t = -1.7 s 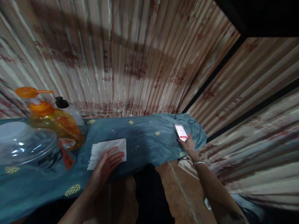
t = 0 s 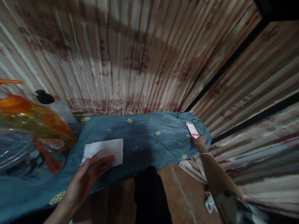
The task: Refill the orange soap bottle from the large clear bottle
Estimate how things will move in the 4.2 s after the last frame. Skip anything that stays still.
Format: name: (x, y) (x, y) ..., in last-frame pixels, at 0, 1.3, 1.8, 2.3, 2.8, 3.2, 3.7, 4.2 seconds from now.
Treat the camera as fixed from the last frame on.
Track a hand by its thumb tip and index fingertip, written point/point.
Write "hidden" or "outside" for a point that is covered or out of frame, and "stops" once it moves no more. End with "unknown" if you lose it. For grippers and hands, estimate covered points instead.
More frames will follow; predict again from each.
large clear bottle: (26, 157) (26, 157) (23, 157) (28, 155) (27, 157) (33, 154) (27, 155) (29, 153)
white bottle cap: outside outside outside outside outside (1, 134) outside outside
left hand: (90, 155)/(106, 151) outside (47, 158)/(3, 142) (45, 159)/(12, 145) (47, 159)/(11, 146) (47, 160)/(12, 146) (49, 158)/(11, 145) (51, 157)/(14, 146)
right hand: (187, 133)/(201, 133) outside/(14, 128) outside outside/(7, 132) outside outside/(10, 130) outside outside/(2, 128)

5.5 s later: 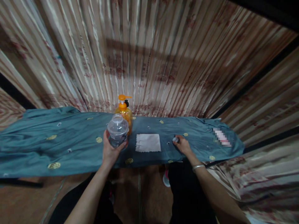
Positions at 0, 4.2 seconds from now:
orange soap bottle: (125, 116) (151, 131)
orange pump dispenser: (122, 103) (160, 113)
left hand: (125, 141)/(107, 129) (156, 140)/(148, 130)
right hand: (175, 142)/(173, 137) (152, 122)/(156, 114)

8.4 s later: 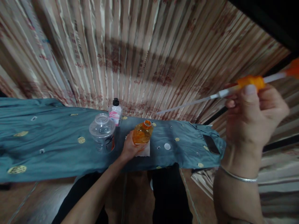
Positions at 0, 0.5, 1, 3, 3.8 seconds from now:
orange pump dispenser: (250, 84) (164, 130) (164, 136) stops
right hand: (238, 86)/(234, 92) (166, 133)/(162, 127) (168, 139)/(162, 133) (134, 149)/(141, 132) (166, 145)/(165, 141)

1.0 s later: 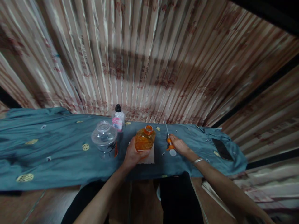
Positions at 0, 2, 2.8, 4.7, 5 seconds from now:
left hand: (149, 150)/(142, 138) (120, 173)/(114, 161) (131, 170)/(126, 158) (99, 155)/(96, 150) unknown
right hand: (173, 144)/(167, 137) (138, 156)/(144, 137) (171, 150)/(170, 146) (137, 170)/(138, 158) (96, 155)/(114, 132)

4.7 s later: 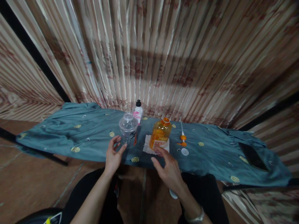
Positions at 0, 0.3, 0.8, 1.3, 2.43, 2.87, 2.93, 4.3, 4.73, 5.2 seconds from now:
large clear bottle: (129, 129) (129, 128) (129, 129) (126, 129) (134, 138) (133, 138) (133, 138) (128, 137) stops
orange soap bottle: (161, 134) (161, 134) (161, 134) (161, 134) (165, 129) (162, 128) (162, 128) stops
right hand: (153, 156)/(154, 146) (121, 139)/(134, 123) (118, 134)/(129, 122) (135, 140)/(152, 116) (158, 135)/(166, 126) (156, 135)/(163, 125) (156, 135)/(163, 125) (154, 138)/(162, 126) (154, 135)/(159, 124) (154, 134)/(159, 123)

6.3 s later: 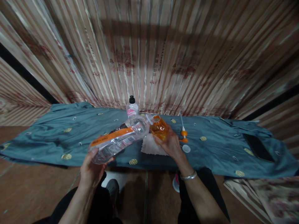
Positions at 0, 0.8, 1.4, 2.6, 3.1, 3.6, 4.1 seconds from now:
large clear bottle: (120, 141) (117, 141) (115, 141) (112, 141) (112, 141) stops
left hand: (101, 149)/(102, 144) (99, 150)/(99, 145) (99, 149)/(95, 140) (95, 149)/(92, 138) (95, 148)/(91, 137) (95, 149)/(89, 136) (94, 148)/(92, 139)

